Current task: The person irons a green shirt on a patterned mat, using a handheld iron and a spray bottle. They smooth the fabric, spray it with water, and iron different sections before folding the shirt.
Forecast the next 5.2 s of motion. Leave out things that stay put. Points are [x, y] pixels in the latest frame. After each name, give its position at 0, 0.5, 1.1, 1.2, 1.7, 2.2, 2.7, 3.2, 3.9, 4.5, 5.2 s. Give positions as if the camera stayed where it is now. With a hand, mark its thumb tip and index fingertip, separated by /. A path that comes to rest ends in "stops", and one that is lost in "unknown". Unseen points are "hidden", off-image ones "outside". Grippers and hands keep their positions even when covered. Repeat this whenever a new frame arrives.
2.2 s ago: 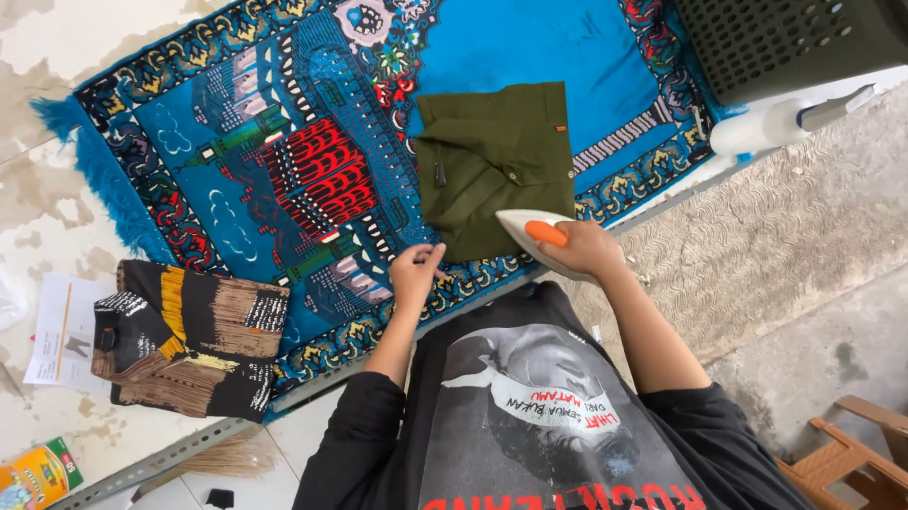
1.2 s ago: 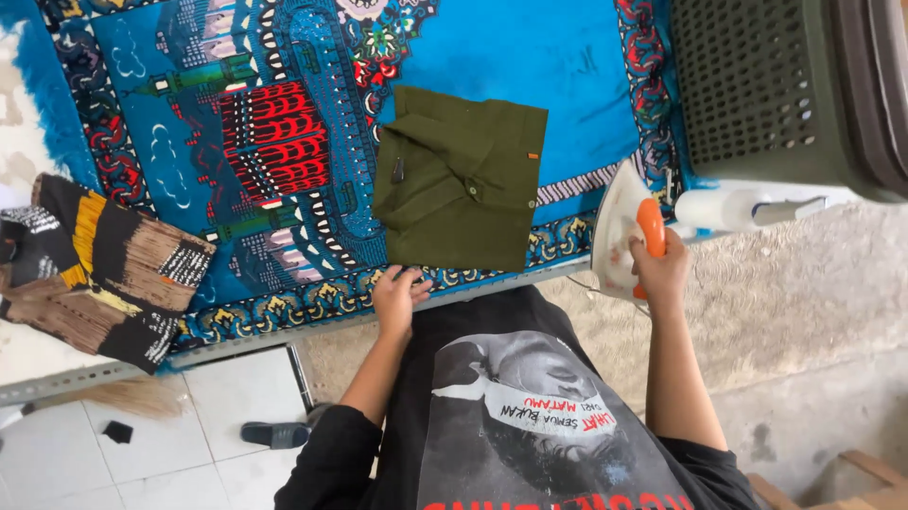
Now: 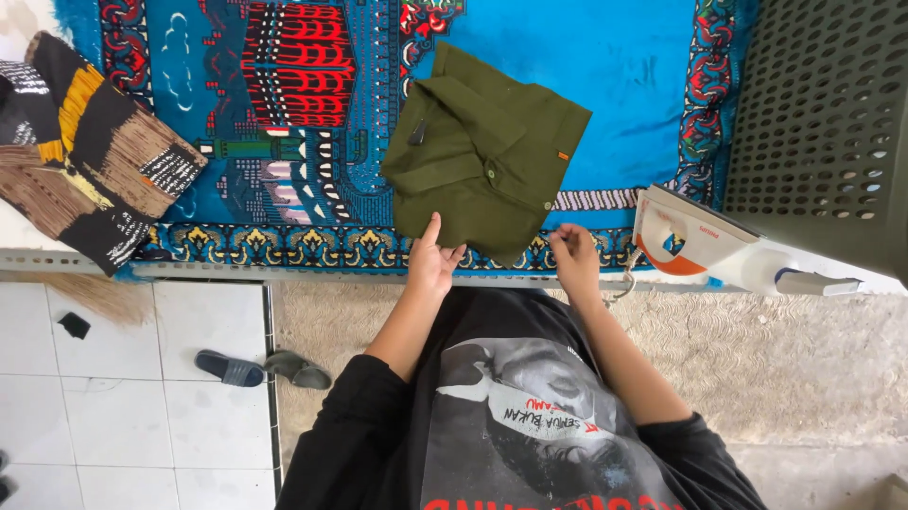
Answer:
olive green collared shirt: [482, 156] [486, 159] [473, 195] [469, 192] [470, 190] [476, 198] [478, 200] [469, 194] stops
white and orange iron: [687, 237] [687, 237] [687, 237] [687, 237] [687, 237] [687, 237] [687, 237] [687, 237] [579, 235] [522, 227] [499, 188]
left hand: [438, 210]/[433, 223] [413, 194]/[406, 191] [370, 223]/[350, 220] [356, 227]/[339, 224] [439, 144]/[453, 133] [456, 146]/[469, 142] [451, 211]/[467, 183] [446, 219]/[462, 202] [472, 221]/[464, 196] [464, 224]/[462, 196] [457, 226]/[461, 194]
right hand: [555, 234]/[564, 227] [545, 187]/[547, 194] [534, 267]/[553, 267] [544, 254]/[558, 254] [472, 190]/[495, 176] [456, 214]/[454, 205] [488, 258]/[489, 248] [614, 262]/[652, 270] [595, 233]/[588, 238] [525, 222]/[546, 216] [497, 175]/[525, 175]

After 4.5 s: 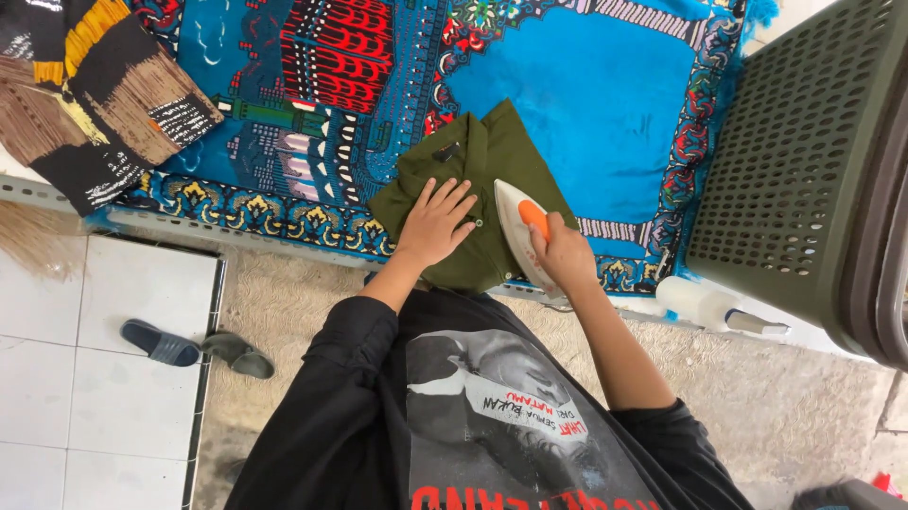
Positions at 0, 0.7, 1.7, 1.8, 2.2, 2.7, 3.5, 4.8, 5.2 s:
white and orange iron: [529, 234] [516, 194] [526, 165] [528, 173] [547, 153] [561, 225] [566, 212] [566, 124] [603, 189]
right hand: [531, 231]/[549, 229] [515, 183]/[538, 189] [522, 144]/[543, 155] [527, 154]/[548, 165] [545, 125]/[568, 138] [556, 209]/[577, 218] [561, 193]/[584, 202] [562, 95]/[587, 105] [598, 172]/[618, 184]

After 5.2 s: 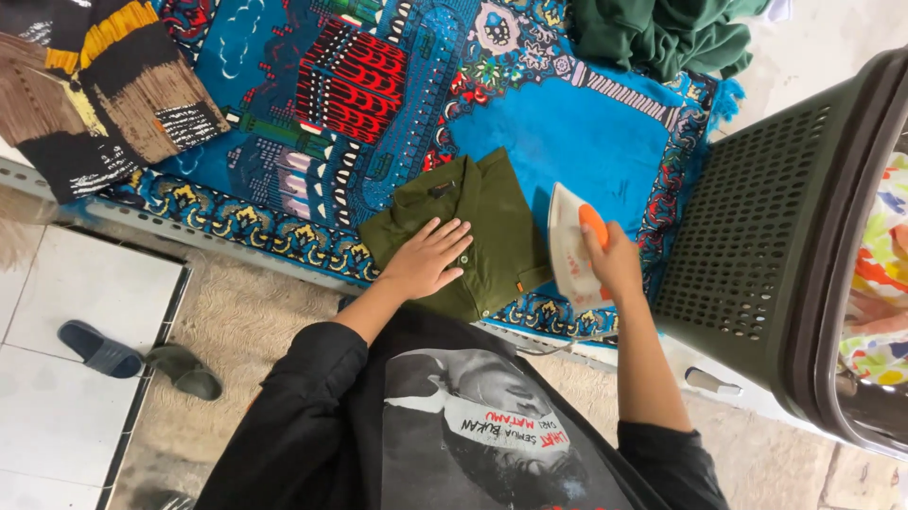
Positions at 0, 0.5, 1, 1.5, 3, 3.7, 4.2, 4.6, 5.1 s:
white and orange iron: [582, 244] [547, 241] [547, 226] [551, 229] [560, 286] [496, 282] [493, 269] [501, 280] [502, 290]
left hand: [463, 271]/[474, 235] [469, 282]/[483, 248] [473, 278]/[483, 245] [479, 273]/[484, 240] [477, 264]/[482, 234] [458, 258]/[459, 237] [454, 235]/[448, 223] [453, 235]/[445, 224] [449, 227]/[448, 225]
right hand: [579, 228]/[595, 241] [542, 226]/[562, 232] [541, 210]/[562, 217] [543, 212]/[565, 216] [562, 272]/[579, 287] [491, 278]/[516, 281] [487, 265]/[512, 267] [495, 275]/[521, 280] [498, 286]/[523, 289]

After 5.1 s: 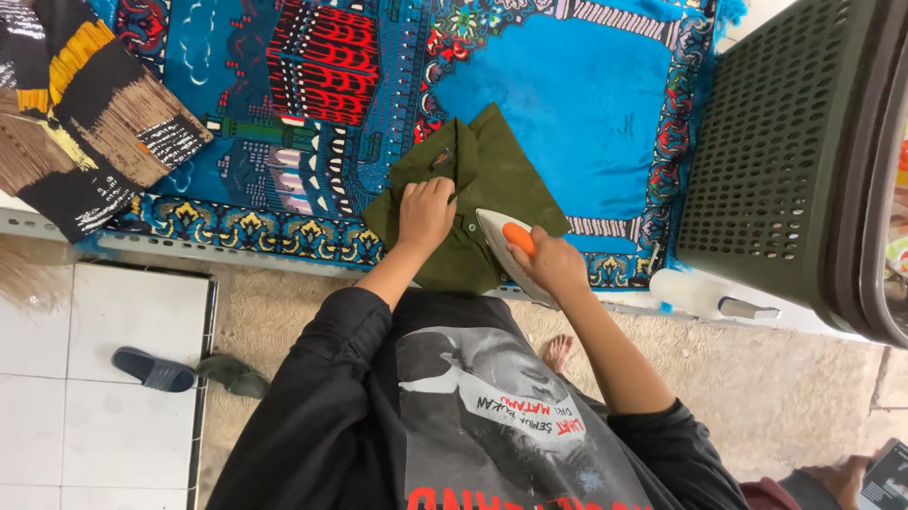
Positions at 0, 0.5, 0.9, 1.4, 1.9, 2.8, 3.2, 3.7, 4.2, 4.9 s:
white and orange iron: [515, 252] [513, 248] [510, 236] [515, 255] [553, 320] [591, 318] [667, 217] [649, 249] stops
left hand: [451, 199]/[449, 196] [446, 198]/[450, 183] [449, 198]/[451, 177] [449, 198]/[452, 178] [475, 223]/[474, 189] [400, 230]/[375, 201] [388, 224]/[366, 197] [397, 202]/[387, 201] [394, 198]/[392, 197] [398, 155]/[401, 148]
right hand: [510, 249]/[537, 248] [508, 244]/[534, 246] [505, 234]/[534, 239] [511, 253]/[536, 254] [549, 324]/[570, 328] [588, 323]/[607, 328] [663, 238]/[685, 234] [616, 274]/[661, 288] [494, 264]/[500, 278] [507, 229]/[517, 231]

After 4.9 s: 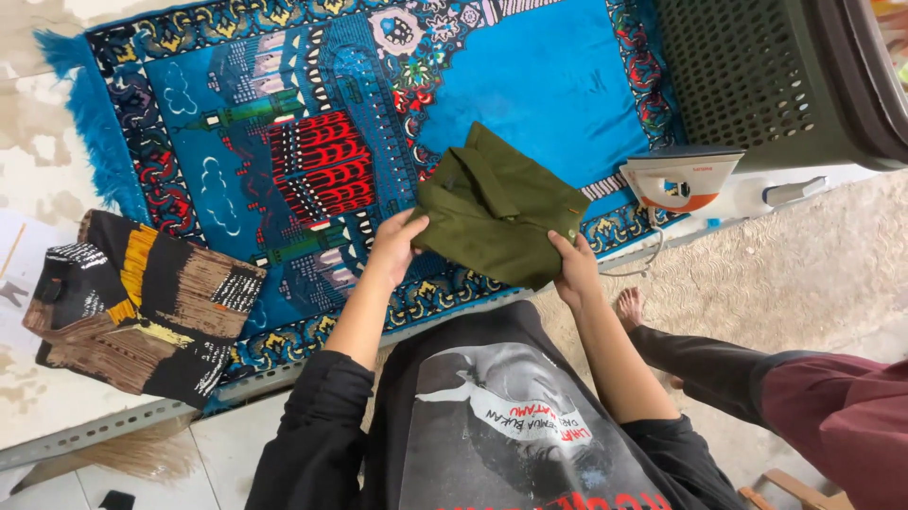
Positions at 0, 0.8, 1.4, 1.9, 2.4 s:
olive green collared shirt: [499, 207] [426, 235] [425, 232] [435, 252] [447, 264]
left hand: [429, 216]/[427, 208] [352, 263]/[322, 258] [379, 268]/[359, 283] [404, 299]/[393, 300] [432, 310]/[420, 308]
right hand: [549, 230]/[557, 226] [508, 264]/[517, 256] [504, 226]/[498, 210] [520, 253]/[517, 248] [518, 260]/[518, 262]

